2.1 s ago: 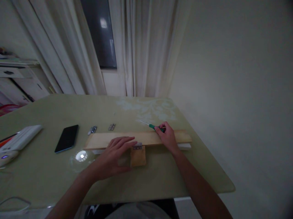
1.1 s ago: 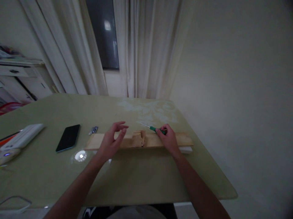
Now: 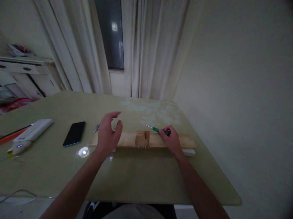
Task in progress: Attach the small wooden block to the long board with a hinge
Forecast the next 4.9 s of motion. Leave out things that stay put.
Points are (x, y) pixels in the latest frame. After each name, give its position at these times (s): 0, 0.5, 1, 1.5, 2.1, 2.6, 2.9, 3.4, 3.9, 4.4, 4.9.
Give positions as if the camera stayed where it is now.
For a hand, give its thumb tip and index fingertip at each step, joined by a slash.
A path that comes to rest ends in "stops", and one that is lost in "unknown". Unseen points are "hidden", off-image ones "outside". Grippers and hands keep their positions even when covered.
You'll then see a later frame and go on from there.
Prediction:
green-handled screwdriver: (156, 130) (156, 130) (160, 138) (151, 134) (148, 135) (146, 136) (143, 136) (141, 140) (146, 138) (142, 140) (139, 140)
small hinged wooden block: (142, 139) (142, 158) (142, 158) (141, 157) (142, 159) (142, 159) (142, 159) (143, 160) (142, 159) (142, 160) (143, 158)
left hand: (122, 123)/(122, 115) (136, 128)/(138, 130) (137, 133)/(138, 133) (136, 154)/(136, 152) (139, 152)/(137, 151) (140, 153)/(137, 152) (140, 153)/(137, 151) (141, 153)/(138, 151) stops
right hand: (160, 129)/(164, 132) (161, 128)/(166, 129) (170, 131)/(171, 126) (153, 126)/(153, 125) (143, 132)/(142, 131) (144, 130)/(143, 129) (140, 133)/(141, 129) (138, 143)/(130, 132) (139, 139)/(142, 137) (139, 140)/(141, 137) (135, 137)/(135, 133)

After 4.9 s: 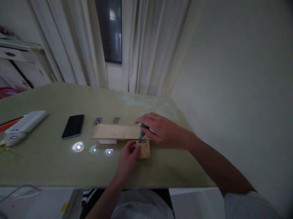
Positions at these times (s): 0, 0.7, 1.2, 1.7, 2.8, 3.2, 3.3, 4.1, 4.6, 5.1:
green-handled screwdriver: (143, 131) (141, 132) (145, 129) (142, 132) (145, 128) (144, 129) (145, 129) (144, 128) (140, 136) (150, 132)
right hand: (140, 128)/(139, 125) (138, 129)/(142, 124) (137, 120)/(145, 117) (138, 126)/(136, 123) (139, 121)/(146, 117) (138, 123)/(145, 120) (141, 122)/(142, 120) (138, 123)/(141, 120) (138, 134)/(134, 126) (148, 134)/(146, 129)

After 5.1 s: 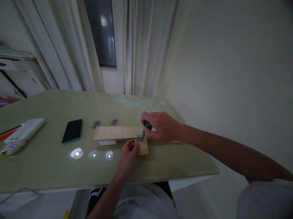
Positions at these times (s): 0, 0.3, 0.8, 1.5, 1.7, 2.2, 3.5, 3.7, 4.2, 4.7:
green-handled screwdriver: (146, 130) (149, 128) (149, 133) (148, 130) (148, 132) (149, 130) (148, 134) (150, 130) (150, 129) (149, 137)
right hand: (144, 131)/(142, 127) (149, 127)/(148, 125) (148, 136)/(146, 133) (145, 132)/(148, 127) (144, 132)/(144, 129) (144, 127)/(151, 125) (147, 131)/(147, 127) (146, 129)/(149, 127) (149, 128)/(147, 122) (145, 136)/(146, 129)

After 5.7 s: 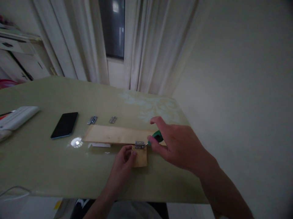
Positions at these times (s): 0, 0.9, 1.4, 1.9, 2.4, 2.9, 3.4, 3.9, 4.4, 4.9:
green-handled screwdriver: (155, 138) (159, 134) (150, 134) (148, 139) (146, 136) (146, 138) (143, 151) (146, 142) (141, 150) (143, 144)
right hand: (152, 136)/(151, 126) (162, 128)/(163, 125) (153, 130)/(152, 128) (148, 138)/(149, 133) (146, 136)/(144, 134) (143, 139)/(144, 135) (142, 151)/(139, 146) (141, 144)/(145, 142) (139, 153)/(139, 147) (138, 147)/(142, 142)

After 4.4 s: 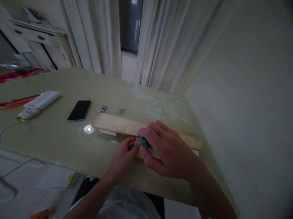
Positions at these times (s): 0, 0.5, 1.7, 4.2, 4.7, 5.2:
green-handled screwdriver: (144, 142) (146, 136) (152, 130) (140, 143) (143, 137) (143, 139)
left hand: (141, 143)/(140, 143) (141, 144)/(141, 143) (141, 144)/(135, 140) (139, 143)/(138, 140) stops
right hand: (142, 144)/(142, 138) (141, 138)/(145, 135) (157, 127)/(153, 124) (138, 145)/(136, 138) (139, 137)/(143, 135) (138, 142)/(139, 138)

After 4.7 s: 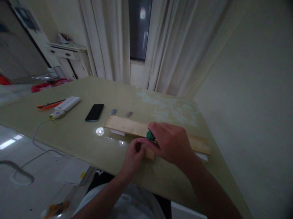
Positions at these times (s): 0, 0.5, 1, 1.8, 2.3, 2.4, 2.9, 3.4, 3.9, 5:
green-handled screwdriver: (150, 136) (149, 137) (153, 136) (162, 129) (162, 134) (163, 131) (159, 134) (161, 131) (161, 133) (160, 137)
right hand: (146, 135)/(150, 134) (145, 139)/(146, 136) (158, 131)/(155, 128) (162, 124)/(161, 124) (157, 133)/(156, 128) (159, 128)/(162, 128) (155, 135)/(152, 130) (157, 132)/(158, 128) (157, 132)/(157, 129) (157, 140)/(155, 136)

